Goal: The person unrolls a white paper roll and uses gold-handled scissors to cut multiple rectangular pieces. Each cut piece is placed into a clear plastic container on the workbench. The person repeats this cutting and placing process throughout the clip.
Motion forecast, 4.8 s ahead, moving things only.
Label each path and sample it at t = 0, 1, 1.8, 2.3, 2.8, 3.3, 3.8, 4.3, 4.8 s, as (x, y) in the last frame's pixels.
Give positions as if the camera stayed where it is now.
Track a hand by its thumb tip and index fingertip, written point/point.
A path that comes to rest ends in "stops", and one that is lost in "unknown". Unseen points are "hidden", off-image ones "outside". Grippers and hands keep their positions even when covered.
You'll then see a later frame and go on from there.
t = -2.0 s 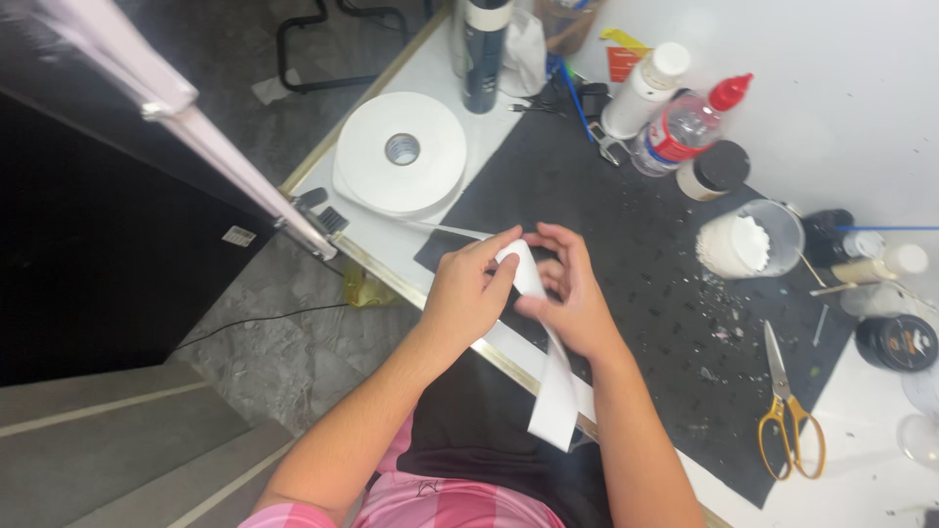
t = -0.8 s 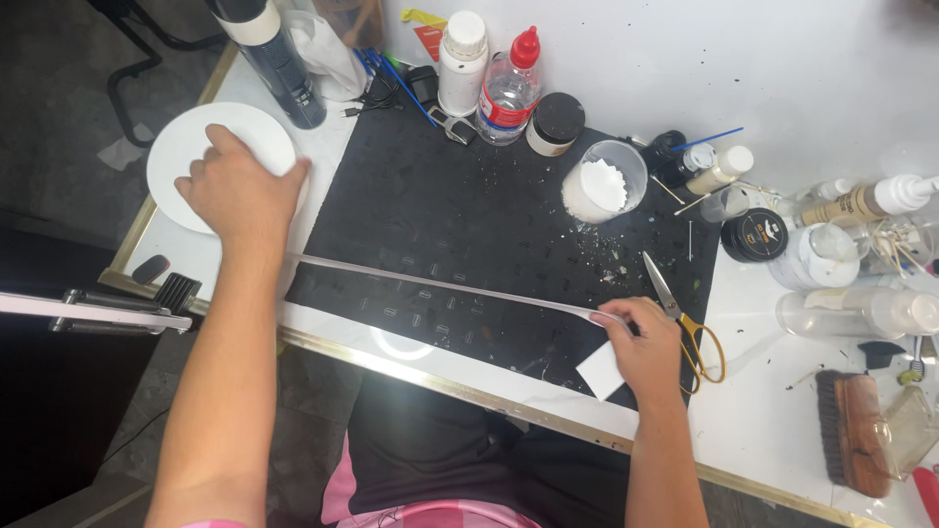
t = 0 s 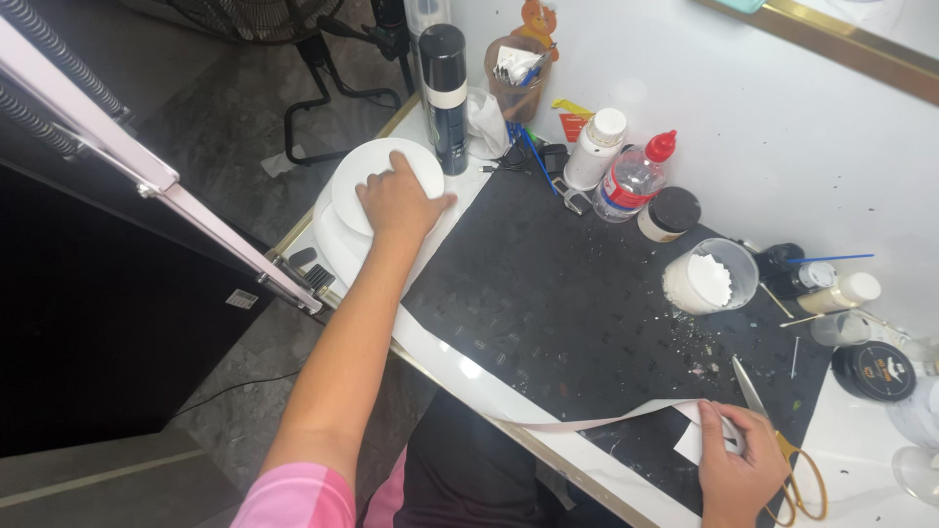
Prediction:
white paper roll: (386, 188) (389, 169) (377, 180) (382, 179) (383, 172) (381, 175) (384, 182) (384, 182) (391, 191)
long white paper strip: (653, 406) (649, 425) (689, 429) (671, 423) (672, 421) (668, 421) (683, 435) (674, 437) (634, 438)
left hand: (450, 203)/(398, 166) (450, 196)/(400, 153) (440, 208)/(396, 172) (441, 222)/(397, 169) (448, 193)/(397, 160) (435, 244)/(390, 214) (342, 332)/(331, 320) (419, 391)/(413, 373) (451, 211)/(395, 166)
right hand: (706, 407)/(716, 414) (704, 402)/(716, 407) (704, 403)/(716, 404) (705, 401)/(716, 404) (705, 401)/(716, 404) (710, 400)/(718, 403) (728, 409)/(730, 407) (725, 421)/(728, 413) (649, 397)/(644, 386)

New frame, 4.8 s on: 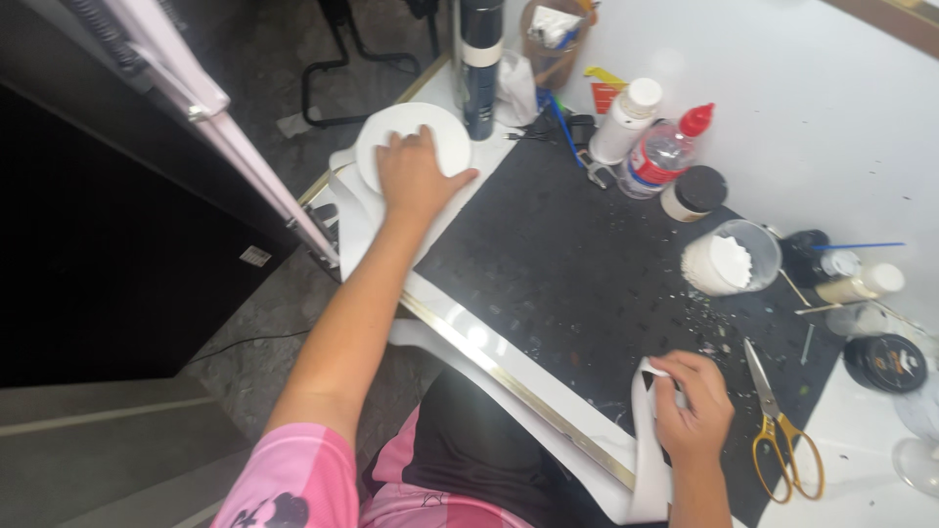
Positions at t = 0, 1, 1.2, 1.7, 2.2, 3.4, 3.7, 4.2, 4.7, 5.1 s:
long white paper strip: (644, 411) (597, 384) (578, 376) (564, 381) (589, 350) (591, 350) (580, 352) (537, 357) (556, 363) (592, 347)
left hand: (473, 174)/(419, 123) (460, 195)/(433, 141) (474, 185)/(438, 131) (462, 193)/(435, 146) (476, 164)/(424, 146) (480, 148)/(432, 139) (483, 154)/(438, 154) (492, 181)/(440, 144) (406, 178)/(376, 141) (383, 201)/(351, 148)
right hand: (662, 372)/(658, 361) (592, 303)/(585, 293) (591, 303)/(584, 293) (593, 304)/(586, 294) (590, 304)/(585, 297) (593, 307)/(588, 299) (592, 311)/(590, 302) (595, 312)/(603, 305) (602, 312)/(612, 303) (605, 310)/(614, 302)

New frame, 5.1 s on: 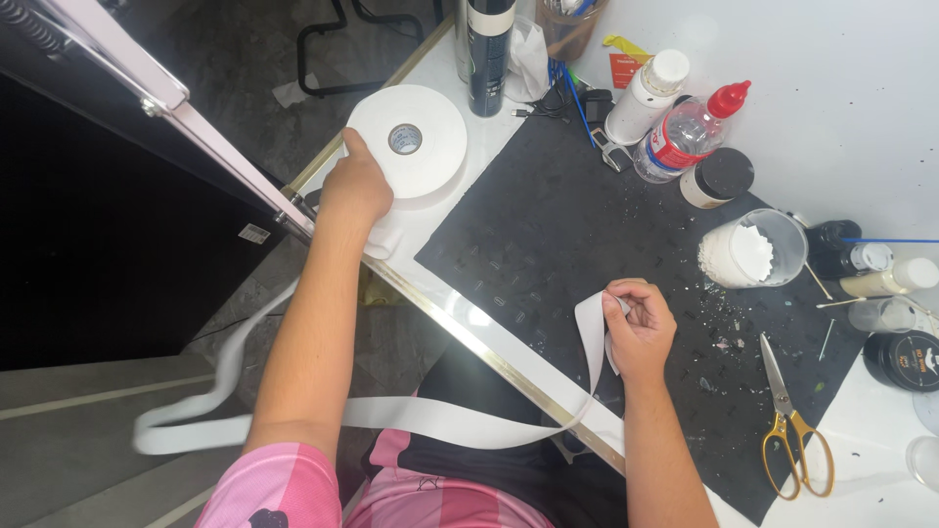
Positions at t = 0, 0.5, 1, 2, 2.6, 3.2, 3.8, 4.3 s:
long white paper strip: (591, 334) (565, 337) (449, 306) (432, 276) (427, 275) (424, 269) (426, 268) (430, 260)
left hand: (372, 183)/(336, 125) (374, 224)/(365, 193) (373, 249)/(366, 245) (391, 321)/(341, 310) (383, 324)/(372, 320) (393, 318)/(382, 309) (395, 340)/(377, 333) (386, 318)/(374, 310)
right hand: (605, 296)/(614, 288) (567, 286)/(551, 273) (441, 185)/(422, 158) (458, 217)/(448, 164) (450, 187)/(458, 148) (449, 187)/(460, 143) (458, 186)/(464, 141) (461, 182)/(468, 141)

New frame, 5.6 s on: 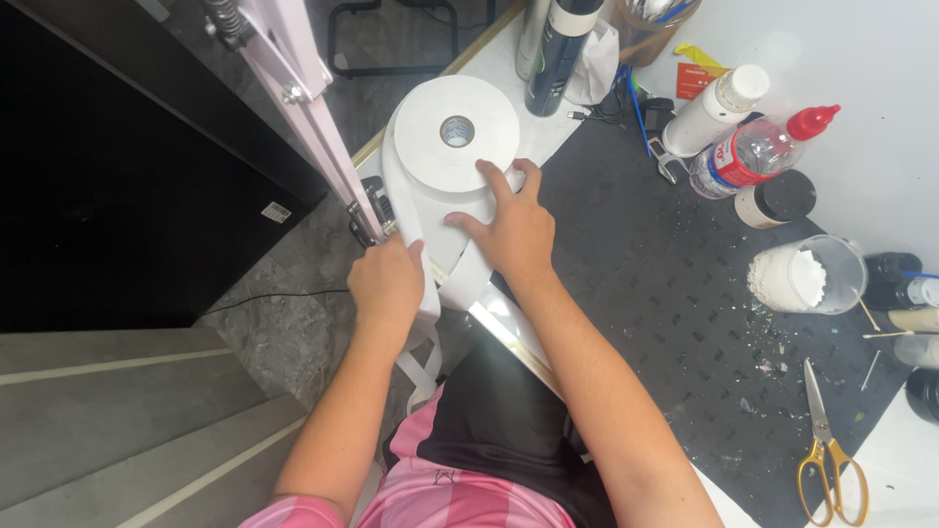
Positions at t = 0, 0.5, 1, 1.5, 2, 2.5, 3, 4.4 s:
white paper roll: (456, 133) (452, 135) (466, 120) (476, 119) stops
long white paper strip: (468, 276) (461, 273) (465, 260) (563, 321) (655, 396) (701, 405) (691, 388) (690, 400)
gold-handled scissors: (823, 440) (823, 440) (823, 440) (823, 440) (823, 440) (831, 456) (805, 480) (782, 447)
left hand: (420, 244)/(405, 253) (420, 248)/(400, 261) (416, 262)/(404, 270) (532, 308)/(510, 270) (689, 379)/(700, 364) (767, 388)/(772, 386) (762, 387)/(809, 371) (783, 402)/(812, 391)
right hand: (456, 224)/(486, 170) (456, 220)/(482, 158) (472, 193)/(498, 148) (573, 239)/(591, 231) (765, 416)/(768, 408) (856, 455)/(889, 449) outside/(869, 499) (803, 480)/(803, 440)

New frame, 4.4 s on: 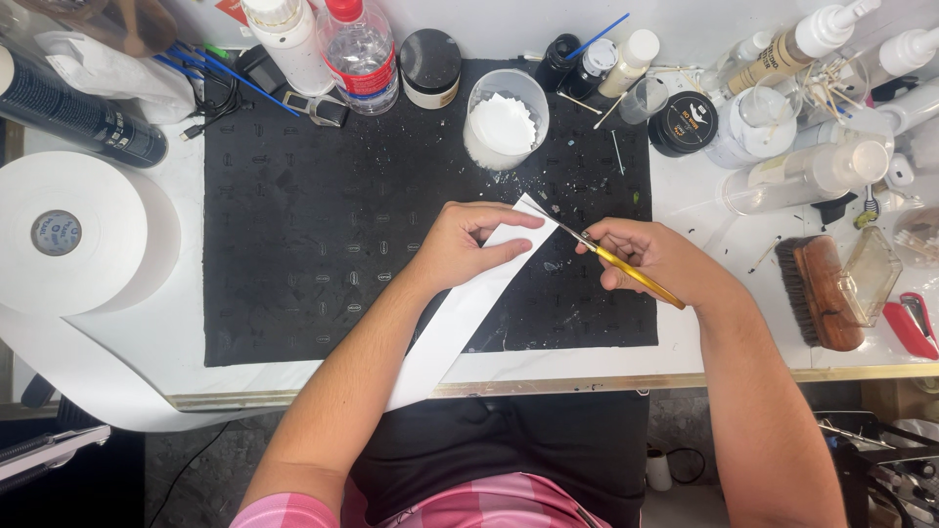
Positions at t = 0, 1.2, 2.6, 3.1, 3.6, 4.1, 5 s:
gold-handled scissors: (599, 251) (591, 256) (586, 280) (572, 281) (571, 281) (569, 278) (574, 253)
left hand: (527, 250)/(538, 223) (525, 253)/(538, 228) (515, 267)/(540, 208) (513, 273)/(540, 204) (516, 274)/(537, 202) (516, 276)/(538, 203) (516, 269)/(533, 181)
right hand: (594, 292)/(580, 254) (578, 289)/(574, 258) (568, 319)/(552, 281) (557, 322)/(554, 287) (559, 323)/(559, 291) (554, 314)/(562, 293) (532, 269)/(545, 253)

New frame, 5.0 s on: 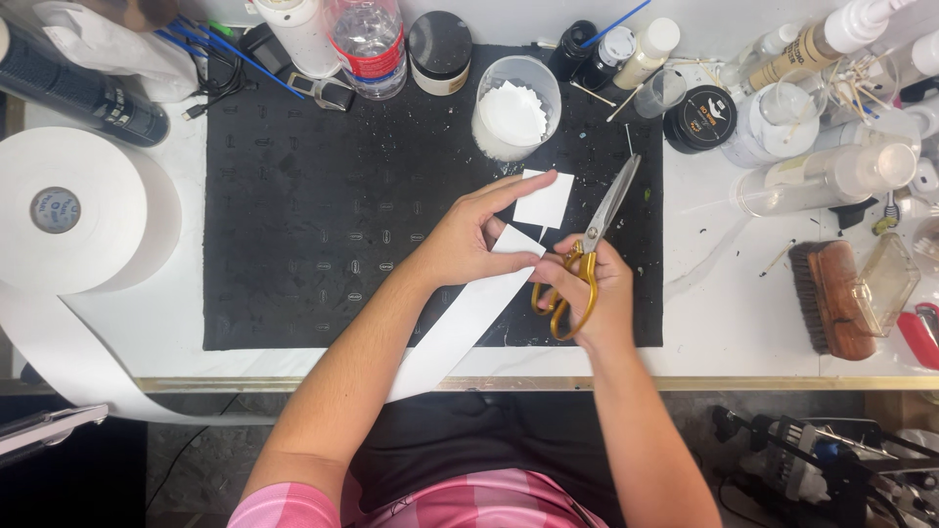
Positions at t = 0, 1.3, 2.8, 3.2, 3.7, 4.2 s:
long white paper strip: (469, 315) (516, 308) (476, 307) (472, 311) stops
gold-handled scissors: (587, 248) (601, 235) (617, 294) (581, 272) (576, 267) (573, 264)
left hand: (529, 264)/(551, 174) (507, 106)/(518, 102) (514, 263)/(545, 199) (514, 262)/(544, 191) stops
right hand: (545, 264)/(559, 248) (543, 249)/(571, 230) (615, 345)/(600, 288) (572, 314)/(566, 280) (569, 308)/(562, 277) (563, 303)/(571, 280)

